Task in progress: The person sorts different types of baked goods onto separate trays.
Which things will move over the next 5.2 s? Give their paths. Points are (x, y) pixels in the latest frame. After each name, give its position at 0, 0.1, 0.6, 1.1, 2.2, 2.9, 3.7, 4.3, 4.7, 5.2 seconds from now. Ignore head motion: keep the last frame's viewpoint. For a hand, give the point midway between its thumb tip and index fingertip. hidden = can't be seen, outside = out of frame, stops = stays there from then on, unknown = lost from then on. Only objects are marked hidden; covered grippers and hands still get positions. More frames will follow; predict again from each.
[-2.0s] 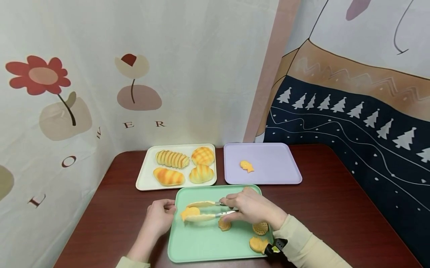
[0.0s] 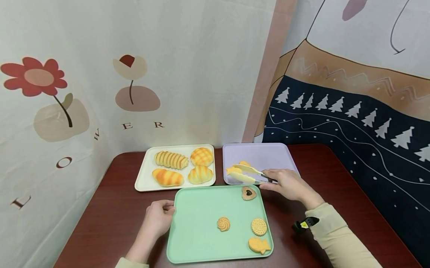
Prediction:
metal tongs with yellow tips: (257, 177) (259, 176) (267, 173) (274, 172) (278, 176) (271, 192) (270, 200) stops
fish-shaped cookie: (234, 171) (236, 171) (246, 165) (257, 163) (261, 165) stops
right hand: (255, 180) (257, 179) (267, 175) (274, 175) (277, 179) (270, 195) (269, 203) stops

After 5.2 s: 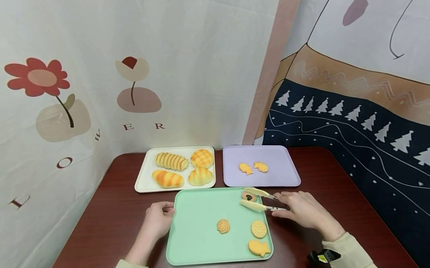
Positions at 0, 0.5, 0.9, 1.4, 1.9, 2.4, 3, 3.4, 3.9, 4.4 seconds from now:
metal tongs with yellow tips: (268, 202) (268, 196) (273, 189) (283, 179) (291, 176) (293, 178) (290, 179) (279, 183) (268, 201) (257, 215)
heart-shaped cookie with dark center: (249, 197) (248, 192) (252, 182) (265, 170) (275, 167) (277, 170) stops
right hand: (267, 206) (268, 200) (272, 192) (283, 182) (290, 179) (292, 182) (289, 181) (277, 186) (265, 202) (255, 219)

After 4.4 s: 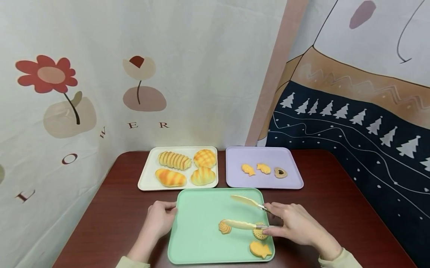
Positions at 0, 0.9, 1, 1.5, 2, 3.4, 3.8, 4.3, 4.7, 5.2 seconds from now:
metal tongs with yellow tips: (259, 217) (249, 228) (249, 228) (249, 228) (251, 219) (264, 187) (264, 185) (261, 183) stops
small swirl cookie: (225, 226) (225, 226) (225, 226) (225, 226) (226, 217) (241, 178) (242, 175) (240, 174) (239, 175) (237, 177)
right hand: (257, 220) (249, 232) (249, 232) (249, 233) (250, 225) (263, 191) (261, 187) (259, 186) stops

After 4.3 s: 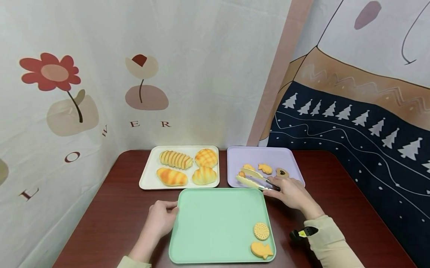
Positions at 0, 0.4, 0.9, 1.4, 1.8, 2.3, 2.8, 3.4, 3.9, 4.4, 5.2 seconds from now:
metal tongs with yellow tips: (263, 183) (262, 184) (261, 182) (268, 189) (272, 196) (279, 207) (284, 221) (286, 237) (286, 247) (286, 250) (278, 245)
fish-shaped cookie: (262, 250) (262, 250) (262, 250) (262, 250) (262, 250) (262, 250) (262, 250) (262, 250) (262, 250) (261, 247) (256, 243)
right hand: (260, 186) (259, 185) (260, 185) (266, 191) (270, 198) (277, 210) (281, 224) (284, 239) (284, 250) (286, 257) (277, 250)

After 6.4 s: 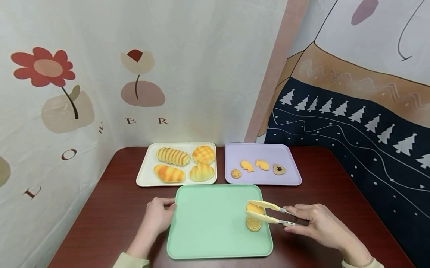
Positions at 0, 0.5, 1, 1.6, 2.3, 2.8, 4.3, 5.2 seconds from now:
metal tongs with yellow tips: (281, 216) (286, 201) (289, 191) (288, 184) (285, 182) (282, 181) (288, 192) (285, 216)
fish-shaped cookie: (255, 209) (263, 194) (268, 184) (268, 177) (267, 175) stops
right hand: (278, 220) (285, 205) (288, 196) (287, 189) (284, 184) (280, 184) (286, 194) (283, 219)

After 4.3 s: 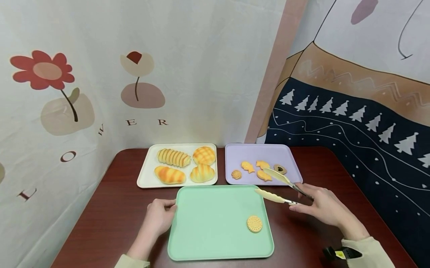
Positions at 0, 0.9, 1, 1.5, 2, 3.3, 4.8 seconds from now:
metal tongs with yellow tips: (289, 193) (286, 217) (286, 220) (281, 228) (281, 231) (280, 227) (281, 182)
round dotted cracker: (255, 223) (255, 223) (255, 223) (255, 223) (255, 223) (254, 220) (259, 174)
right hand: (286, 195) (284, 220) (284, 222) (279, 230) (280, 234) (279, 231) (281, 185)

